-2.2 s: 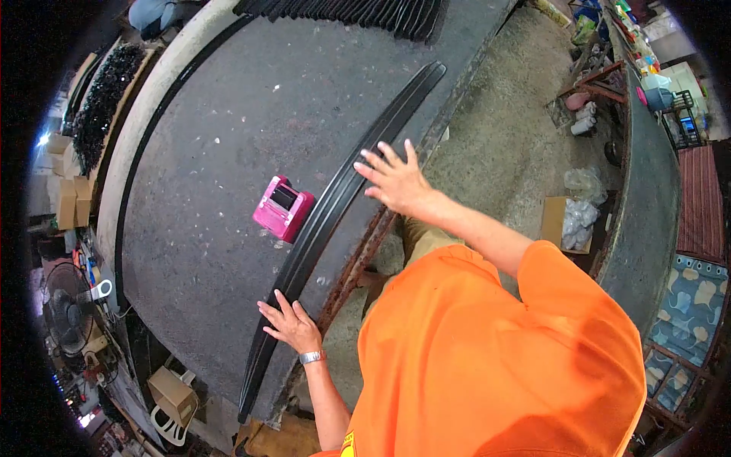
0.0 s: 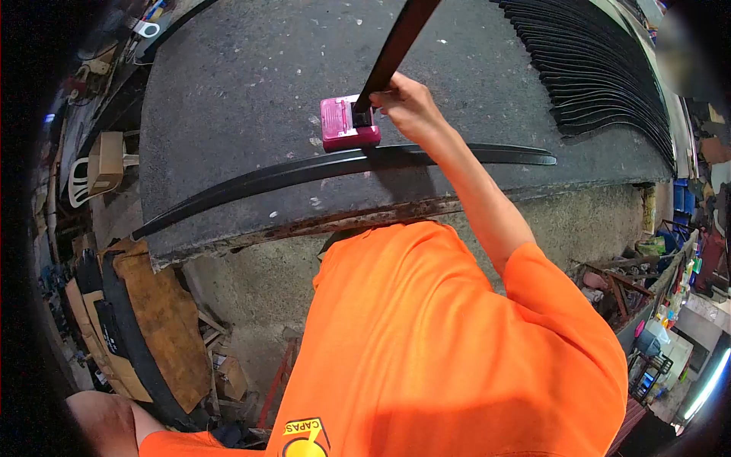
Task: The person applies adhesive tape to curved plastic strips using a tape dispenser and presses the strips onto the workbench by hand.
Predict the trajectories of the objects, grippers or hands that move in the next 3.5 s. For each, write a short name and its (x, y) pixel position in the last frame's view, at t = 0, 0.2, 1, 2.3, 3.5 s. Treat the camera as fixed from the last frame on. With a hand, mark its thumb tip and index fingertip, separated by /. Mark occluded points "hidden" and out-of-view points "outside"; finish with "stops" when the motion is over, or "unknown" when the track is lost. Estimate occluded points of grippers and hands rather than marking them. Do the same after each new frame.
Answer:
long black plastic strip: hidden hidden hidden (272, 138) (339, 115)

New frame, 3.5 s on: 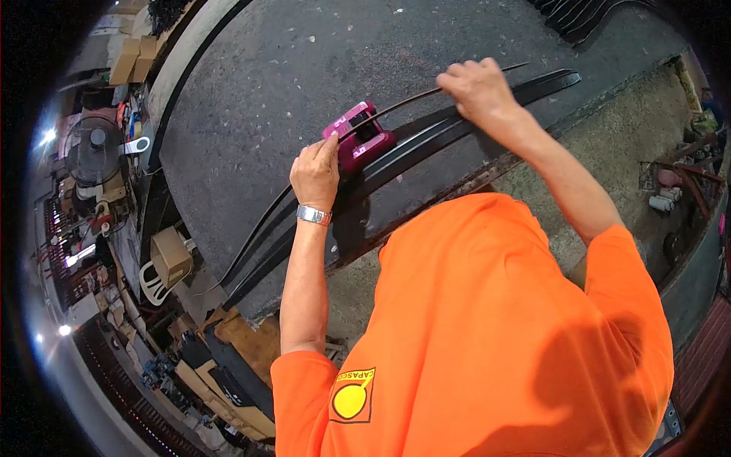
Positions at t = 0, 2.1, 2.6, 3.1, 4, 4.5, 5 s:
long black plastic strip: (346, 134) hidden hidden (540, 63) (269, 130) (243, 188) (233, 216)

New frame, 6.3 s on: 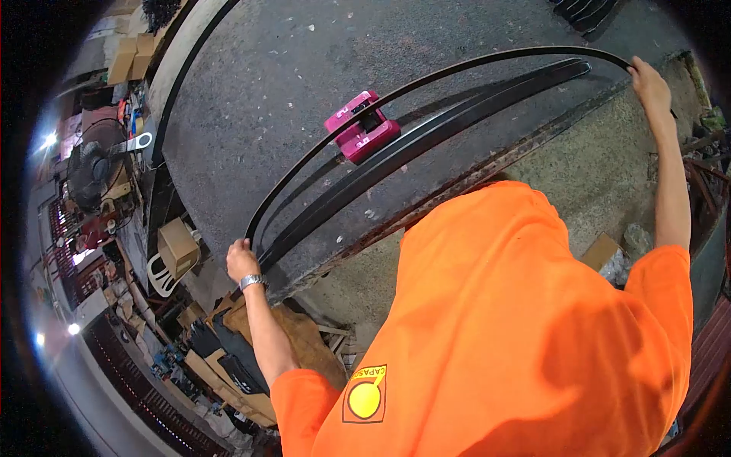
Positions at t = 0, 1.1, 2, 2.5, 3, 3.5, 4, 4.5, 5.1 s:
long black plastic strip: (394, 95) (599, 83) (328, 86) (284, 75) (305, 86) (305, 86) (305, 86) (305, 86) (334, 79)
left hand: (245, 240)/(244, 243) (424, 84)/(420, 87) (167, 258)/(166, 264) (219, 275)/(220, 275) (244, 277)/(247, 271) (270, 233)/(262, 231) (273, 225)/(264, 231) (265, 221)/(263, 230) (233, 220)/(223, 212)

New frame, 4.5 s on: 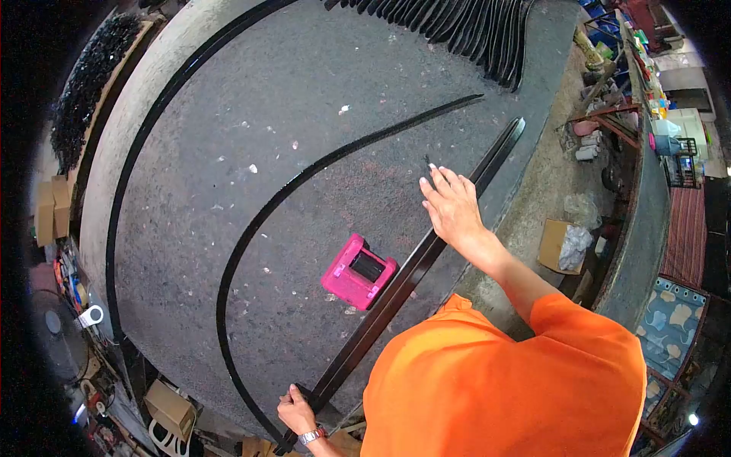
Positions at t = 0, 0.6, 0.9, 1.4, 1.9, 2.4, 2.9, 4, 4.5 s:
long black plastic strip: (252, 228) (273, 206) (276, 200) (282, 186) (281, 187) (275, 193) (277, 191) (255, 264) (252, 285)
left hand: (292, 387)/(291, 393) (251, 394)/(233, 388) (252, 392)/(235, 388) (252, 391)/(236, 388) (252, 391)/(238, 390) (245, 391)/(227, 385) (249, 393)/(230, 390) (206, 429)/(198, 427) (192, 441)/(182, 440)
right hand: (428, 204)/(424, 183) (412, 131)/(394, 115) (414, 123)/(398, 105) (463, 126)/(482, 96) (477, 118)/(498, 97) (471, 129)/(487, 99) (476, 118)/(490, 97) (431, 67)/(396, 44) (499, 33)/outside

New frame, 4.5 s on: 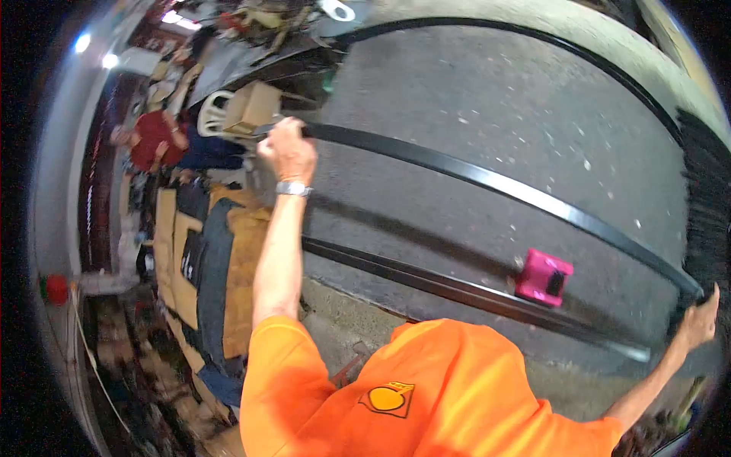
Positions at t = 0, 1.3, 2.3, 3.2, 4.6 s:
long black plastic strip: (508, 187) (515, 40) (538, 39) (542, 44) (514, 41)
left hand: (302, 135)/(301, 123) (358, 52)/(360, 47) (442, 90)/(433, 73) unknown
right hand: (702, 309)/(717, 284) (653, 123)/(652, 108) (650, 131)/(659, 130) (675, 140)/(681, 133) (624, 155)/(628, 140)

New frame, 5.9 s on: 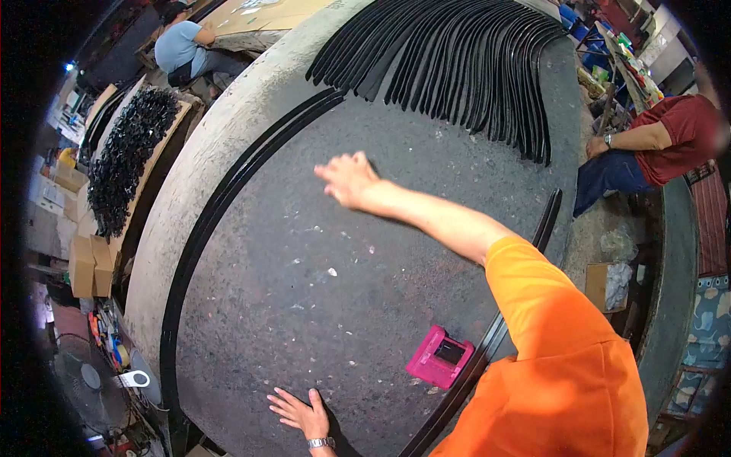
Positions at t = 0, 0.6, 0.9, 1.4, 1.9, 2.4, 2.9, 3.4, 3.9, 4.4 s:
right hand: (331, 192)/(322, 173) (365, 105)/(360, 101) (353, 161)/(353, 150) (437, 237)/(429, 216) (479, 278)/(475, 255) (484, 280)/(477, 256) (508, 231)/(499, 231) (549, 197)/(536, 192) (534, 218)/(524, 213) (537, 220)/(527, 217)

